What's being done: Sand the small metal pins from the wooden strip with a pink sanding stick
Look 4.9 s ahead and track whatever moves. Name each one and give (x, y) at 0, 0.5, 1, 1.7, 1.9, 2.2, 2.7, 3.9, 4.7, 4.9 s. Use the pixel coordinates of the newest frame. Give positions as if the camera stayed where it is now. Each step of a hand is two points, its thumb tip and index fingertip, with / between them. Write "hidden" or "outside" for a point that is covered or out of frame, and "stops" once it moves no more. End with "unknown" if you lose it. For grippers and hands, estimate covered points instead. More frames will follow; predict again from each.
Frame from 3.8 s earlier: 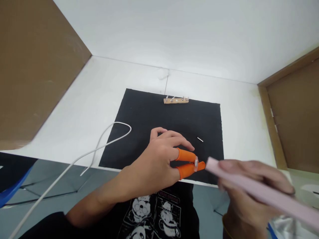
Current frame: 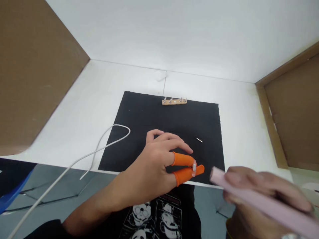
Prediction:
pink sanding stick: (267, 205) (257, 213) (249, 221) (278, 202) (275, 207) (268, 219) (278, 202) (276, 210) (275, 205) (274, 209)
small metal pin: (194, 169) (195, 170) (196, 171) (197, 177) (198, 176) (198, 176) (199, 177) (198, 175) (197, 173) (197, 171)
left hand: (192, 167)/(192, 170) (193, 168)/(192, 172) (195, 171)/(193, 174) (197, 177)/(196, 179) (196, 176)/(196, 178) (197, 176)/(197, 178) (197, 176)/(197, 178) (196, 174)/(195, 176) stops

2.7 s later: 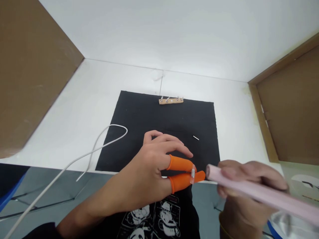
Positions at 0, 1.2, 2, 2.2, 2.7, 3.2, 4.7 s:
pink sanding stick: (263, 195) (261, 201) (260, 197) (259, 201) (243, 210) hidden (217, 144)
small metal pin: (193, 175) (192, 172) (191, 171) (192, 169) (192, 169) (192, 170) (173, 99)
left hand: (191, 174)/(191, 176) (191, 171)/(190, 174) (191, 172)/(191, 174) (192, 171)/(191, 173) (192, 169)/(191, 172) (191, 172)/(189, 173) (171, 101)/(172, 102)
right hand: (222, 187)/(241, 173) (225, 189)/(240, 176) (220, 185)/(236, 172) (223, 186)/(237, 173) (218, 193)/(229, 179) unknown

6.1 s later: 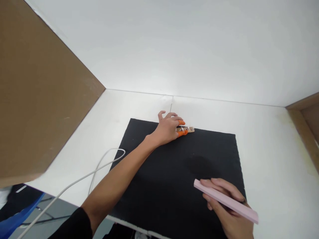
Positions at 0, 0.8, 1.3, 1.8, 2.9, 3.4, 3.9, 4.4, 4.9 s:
pink sanding stick: (226, 200) (224, 199) (223, 198) (223, 198) (221, 196) (221, 195) (226, 193) (224, 192) (217, 189)
small metal pin: (188, 130) (188, 130) (188, 130) (188, 130) (188, 131) (187, 145) (167, 173) stops
left hand: (186, 131)/(185, 128) (184, 130)/(182, 124) (184, 131)/(183, 124) (188, 140)/(186, 129) (187, 133)/(191, 133) (185, 145)/(188, 146) (168, 174)/(170, 167) (166, 179)/(166, 172) (168, 176)/(169, 172)
right hand: (207, 190)/(213, 180) (205, 190)/(211, 180) (204, 191)/(210, 179) (204, 190)/(209, 178) (202, 191)/(206, 179) (204, 190)/(208, 177) (207, 186)/(214, 174) (204, 187)/(212, 173) (198, 185)/(206, 173)

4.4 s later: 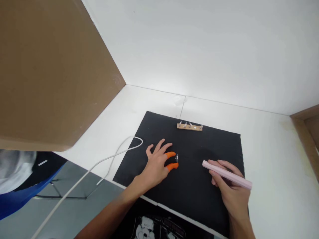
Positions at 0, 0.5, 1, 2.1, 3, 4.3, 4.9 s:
pink sanding stick: (227, 175) (220, 172) (213, 173) (217, 167) (225, 169) (265, 171) outside
small metal pin: (177, 158) (178, 158) (178, 158) (178, 159) (176, 161) (196, 146) (191, 175)
left hand: (175, 163)/(175, 158) (177, 161)/(178, 158) (176, 159)/(178, 160) (174, 159)/(177, 160) (172, 160)/(178, 160) (197, 146)/(206, 144) (197, 178)/(206, 181)
right hand: (210, 169)/(217, 161) (205, 168)/(212, 161) (200, 169)/(205, 161) (204, 166)/(212, 158) (212, 168)/(218, 158) (225, 165)/(247, 152) (213, 204)/(253, 211)

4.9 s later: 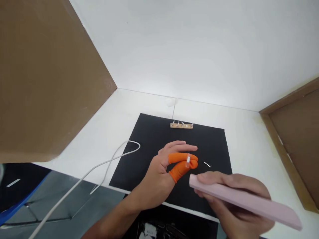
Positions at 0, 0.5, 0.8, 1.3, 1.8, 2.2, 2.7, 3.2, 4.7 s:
pink sanding stick: (243, 200) (263, 197) (249, 220) (229, 183) (225, 179) (227, 182) (224, 182) (221, 181) (218, 180)
small metal pin: (188, 160) (193, 170) (193, 169) (182, 152) (178, 150) (175, 146) (174, 146) (174, 146) (171, 147)
left hand: (194, 162)/(201, 164) (196, 173)/(204, 173) (196, 171)/(204, 172) (179, 153)/(185, 153) (173, 150)/(179, 150) (172, 152)/(174, 147) (172, 149)/(174, 146) (173, 148)/(175, 147) (171, 145)/(169, 138)
right hand: (208, 181)/(235, 175) (213, 186)/(242, 184) (207, 197)/(234, 195) (205, 180)/(221, 175) (207, 178)/(217, 170) (209, 179)/(219, 171) (207, 180)/(216, 171) (204, 180)/(213, 171) (202, 179)/(211, 171)

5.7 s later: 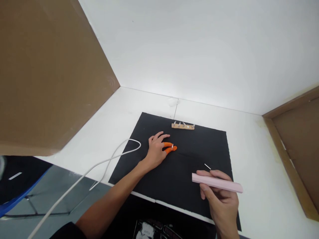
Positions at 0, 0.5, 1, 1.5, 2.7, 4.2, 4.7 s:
pink sanding stick: (217, 183) (230, 173) outside outside (280, 223) (291, 238) hidden
small metal pin: (172, 146) (181, 158) (190, 190) (192, 195) (192, 191) (195, 188) (197, 192)
left hand: (172, 146)/(171, 140) (181, 160)/(180, 161) (192, 192)/(190, 193) (193, 198)/(191, 200) (193, 194)/(193, 196) (198, 192)/(196, 193) (201, 195)/(198, 195)
right hand: (202, 181)/(211, 173) (204, 174)/(219, 168) (215, 219)/(239, 219) (227, 222)/(265, 230) (222, 212)/(254, 215) (236, 219)/(271, 224) unknown

